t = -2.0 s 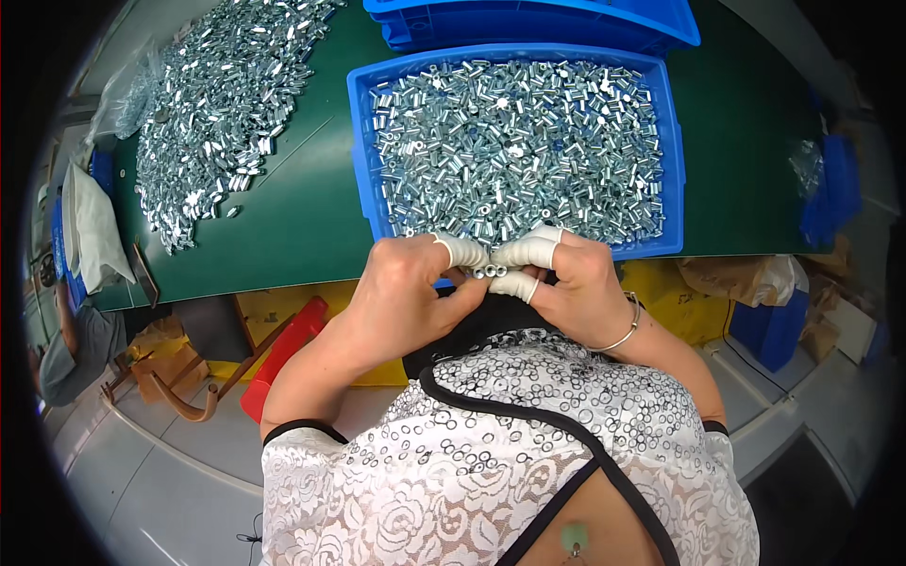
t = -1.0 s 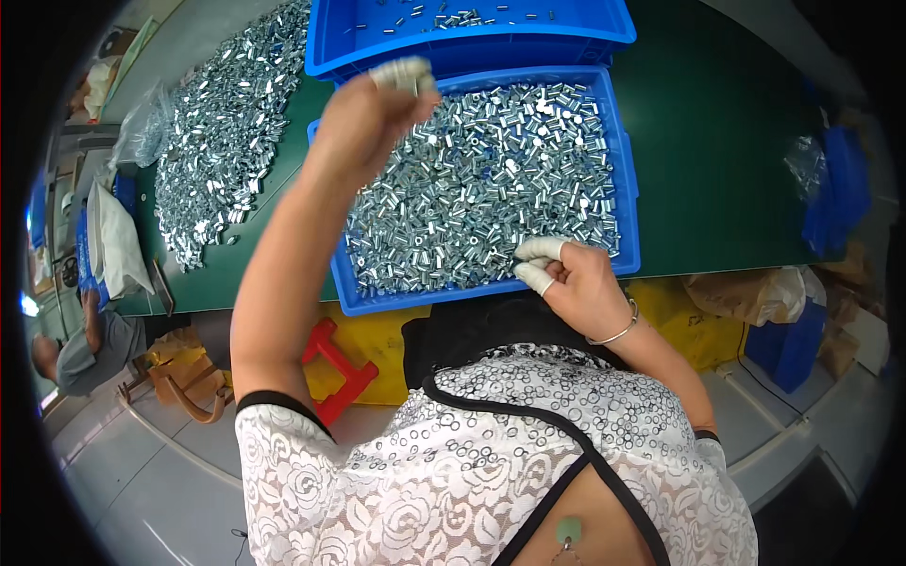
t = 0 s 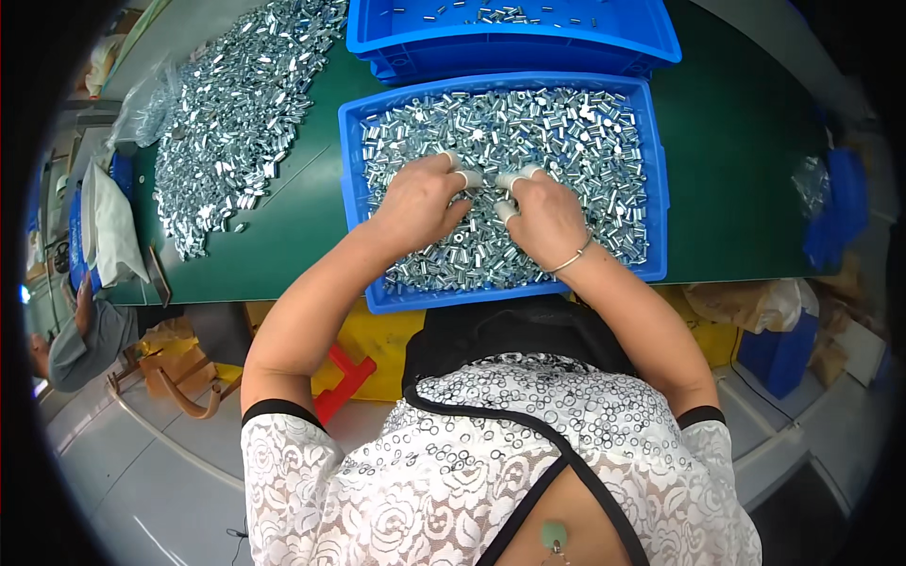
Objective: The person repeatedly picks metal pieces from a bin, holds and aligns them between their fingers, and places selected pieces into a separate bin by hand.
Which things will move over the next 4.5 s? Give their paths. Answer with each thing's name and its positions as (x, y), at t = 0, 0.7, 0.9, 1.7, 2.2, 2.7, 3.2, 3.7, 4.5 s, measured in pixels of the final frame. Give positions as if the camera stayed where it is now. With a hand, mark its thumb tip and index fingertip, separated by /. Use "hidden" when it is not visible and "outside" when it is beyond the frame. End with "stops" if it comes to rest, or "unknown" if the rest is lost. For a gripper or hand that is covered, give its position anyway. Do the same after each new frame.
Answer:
bunch of small silver metal sleeves: hidden hidden hidden (466, 198) (463, 194) (436, 223) (557, 254) (478, 261) (440, 293)
left hand: (460, 201)/(471, 176) (468, 197)/(466, 183) (459, 199)/(464, 187) (459, 211)/(459, 198) (461, 209)/(465, 196) (448, 232)/(444, 221) (546, 261)/(548, 245) (465, 278)/(468, 257) (422, 302)/(420, 288)
right hand: (503, 207)/(503, 185) (503, 204)/(506, 181) (501, 207)/(506, 190) (494, 205)/(495, 199) (525, 194)/(532, 190) (517, 189)/(521, 183) (558, 259)/(548, 245) (489, 279)/(481, 255) (447, 306)/(441, 285)

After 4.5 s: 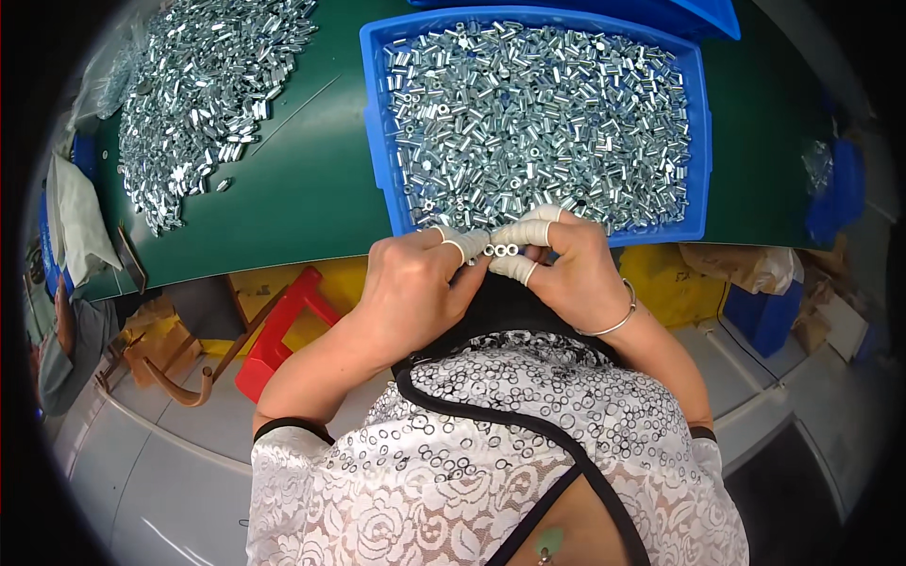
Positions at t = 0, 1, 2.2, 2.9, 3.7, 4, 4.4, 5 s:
bunch of small silver metal sleeves: (500, 250) (483, 270) (638, 271) outside hidden hidden hidden hidden
left hand: (478, 261)/(477, 244) (469, 278)/(460, 272) (625, 281)/(622, 270) outside (539, 121)/(537, 117) (533, 120)/(529, 117) (522, 125)/(517, 119) (526, 125)/(527, 122)
right hand: (505, 265)/(500, 241) (495, 281)/(492, 260) (637, 279)/(642, 260) (610, 234)/(611, 209) (565, 105)/(563, 95) (562, 109)/(564, 102) (598, 105)/(594, 99) (543, 45)/(533, 40)

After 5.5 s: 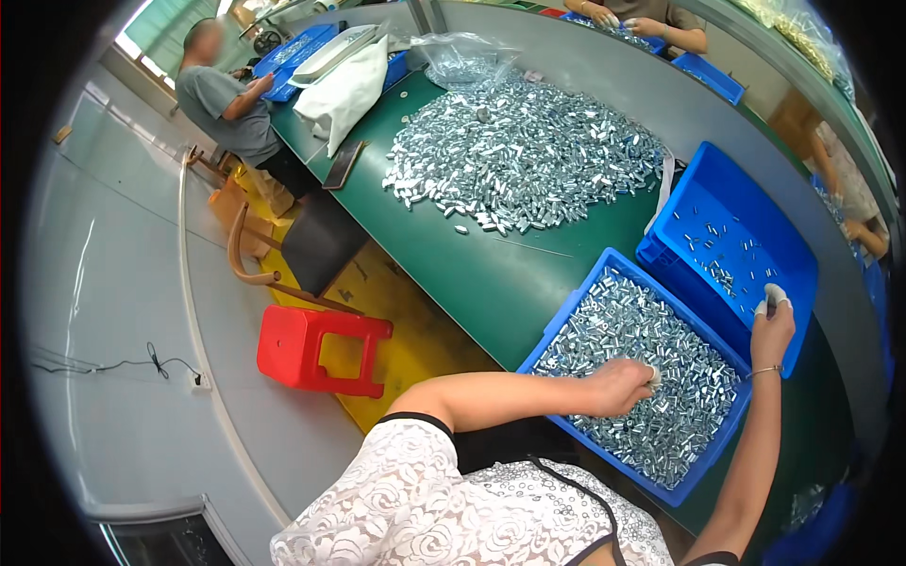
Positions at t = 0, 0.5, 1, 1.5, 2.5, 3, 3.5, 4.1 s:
bunch of small silver metal sleeves: hidden (641, 424) (610, 436) (544, 407) (519, 420) (604, 386) hidden hidden
left hand: (644, 393)/(646, 387) (633, 430)/(639, 419) (605, 437)/(612, 428) (539, 410)/(546, 398) (511, 422)/(519, 410) (606, 383)/(618, 380) (711, 259)/(713, 249) (645, 356)/(639, 351)
right hand: (763, 306)/(767, 290) (659, 431)/(659, 415) (604, 454)/(621, 436) (540, 423)/(554, 408) (513, 432)/(527, 419) (590, 455)/(601, 444) (653, 482)/(658, 473) (667, 355)/(668, 344)

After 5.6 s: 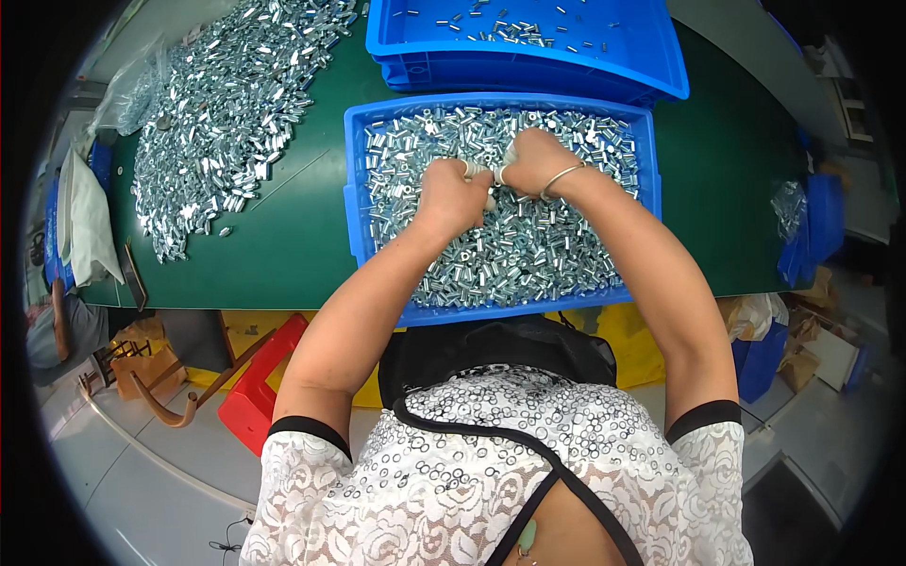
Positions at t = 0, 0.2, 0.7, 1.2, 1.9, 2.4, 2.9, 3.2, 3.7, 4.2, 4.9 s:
bunch of small silver metal sleeves: hidden (492, 173) (535, 279) (543, 325) (460, 328) (458, 210) hidden hidden hidden hidden hidden
left hand: (487, 173)/(488, 188) (486, 175)/(486, 187) (525, 290)/(527, 276) (532, 339)/(531, 323) (451, 344)/(450, 324) (453, 202)/(473, 198) (479, 34)/(499, 22) (461, 143)/(471, 129) (460, 155)/(461, 144) stops
right hand: (502, 169)/(514, 170) (500, 181)/(505, 176) (544, 289)/(542, 270) (551, 333)/(550, 315) (467, 339)/(462, 320) (485, 312)/(487, 293) (528, 319)/(528, 303) (555, 234)/(553, 223) (487, 161)/(484, 150) (497, 164)/(498, 159) (486, 162)/(495, 157)

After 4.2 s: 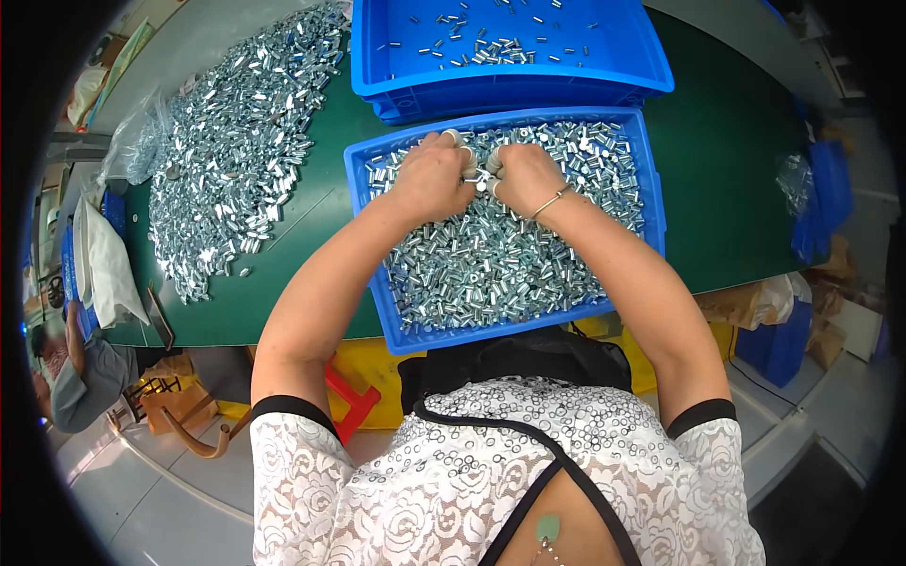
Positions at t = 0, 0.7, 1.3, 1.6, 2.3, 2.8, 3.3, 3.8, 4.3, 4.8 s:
bunch of small silver metal sleeves: hidden (471, 173) (552, 283) (574, 332) (471, 355) (445, 360) (460, 213) hidden hidden hidden
left hand: (466, 180)/(463, 170) (462, 184)/(463, 172) (544, 297)/(545, 274) (564, 341)/(566, 325) (468, 356)/(467, 342) (447, 361)/(449, 344) (456, 216)/(469, 192) (490, 48)/(497, 33) (492, 188)/(495, 175) (498, 189)/(496, 177)
right hand: (497, 183)/(497, 178) (485, 183)/(494, 177) (566, 286)/(565, 274) (585, 340)/(587, 321) (478, 375)/(486, 349) (446, 377)/(454, 354) (532, 337)/(533, 315) (625, 307)/(623, 292) (595, 282)/(590, 269) (525, 184)/(523, 176)

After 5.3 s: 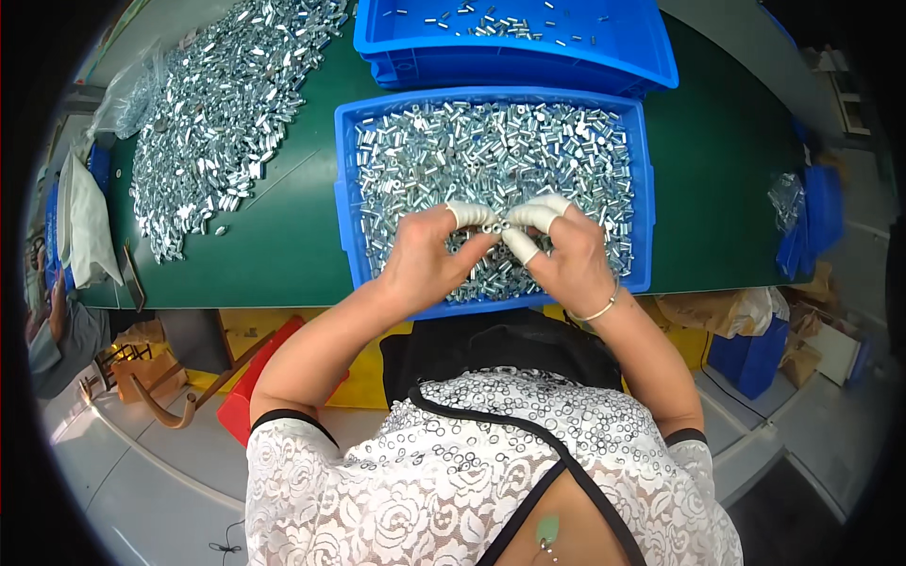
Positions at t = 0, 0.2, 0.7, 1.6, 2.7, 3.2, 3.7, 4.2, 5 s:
bunch of small silver metal sleeves: (495, 228) (502, 284) (543, 331) (481, 40) hidden hidden hidden hidden hidden
bunch of small silver metal sleeves: hidden hidden hidden hidden (478, 179) (506, 242) (540, 316) (514, 337) hidden
left hand: (488, 244)/(486, 228) (499, 294)/(498, 279) (542, 341)/(544, 328) (474, 41)/(488, 32) (469, 190)/(466, 177) (495, 259)/(492, 239) (536, 324)/(535, 309) (508, 343)/(505, 329) (489, 8)/(496, 1)
right hand: (515, 235)/(518, 220) (525, 285)/(528, 271) (560, 332)/(563, 318) (544, 278)/(546, 265) (493, 198)/(494, 182) (515, 254)/(515, 235) (553, 318)/(553, 303) (527, 336)/(523, 309) (525, 302)/(530, 270)

